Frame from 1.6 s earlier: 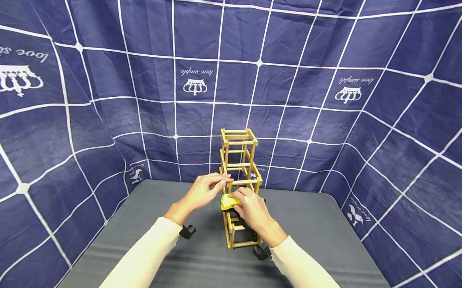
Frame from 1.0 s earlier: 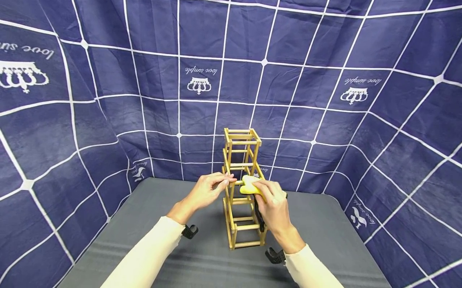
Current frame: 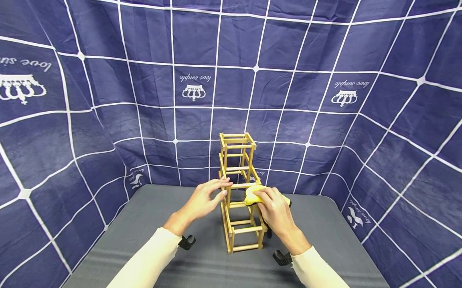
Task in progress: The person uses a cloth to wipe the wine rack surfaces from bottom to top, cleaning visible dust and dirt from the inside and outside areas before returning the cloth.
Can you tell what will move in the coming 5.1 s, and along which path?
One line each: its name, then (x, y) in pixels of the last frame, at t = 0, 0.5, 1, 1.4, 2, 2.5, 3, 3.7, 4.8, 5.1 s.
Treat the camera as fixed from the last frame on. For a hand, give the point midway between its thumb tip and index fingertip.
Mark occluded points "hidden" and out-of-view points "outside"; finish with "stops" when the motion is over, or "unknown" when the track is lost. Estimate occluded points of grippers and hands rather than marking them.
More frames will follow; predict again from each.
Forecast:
yellow and black cloth: (258, 196) (253, 186) (245, 186) (250, 189) (257, 179) (258, 181) (242, 172) (225, 179) (229, 169) (228, 161)
left hand: (227, 190) (235, 217) (238, 237) (237, 237) (234, 241) stops
right hand: (256, 199) (249, 186) (231, 187) (244, 186) (253, 175) (253, 179) (238, 170) (219, 176) (223, 168) (226, 159)

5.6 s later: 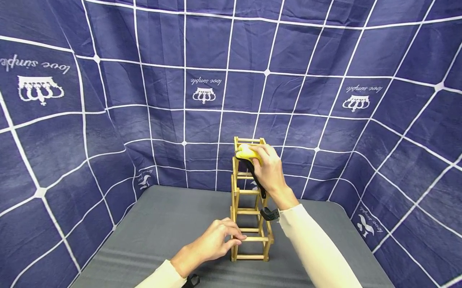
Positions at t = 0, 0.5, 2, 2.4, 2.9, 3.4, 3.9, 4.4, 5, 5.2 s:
yellow and black cloth: (247, 156) (271, 161) (257, 151) (250, 148) (258, 151) (266, 155) (270, 175) (282, 186) (305, 210) (316, 217)
right hand: (251, 153) (264, 164) (246, 150) (234, 147) (247, 151) (265, 151) (270, 167) (282, 178) (305, 204) (316, 214)

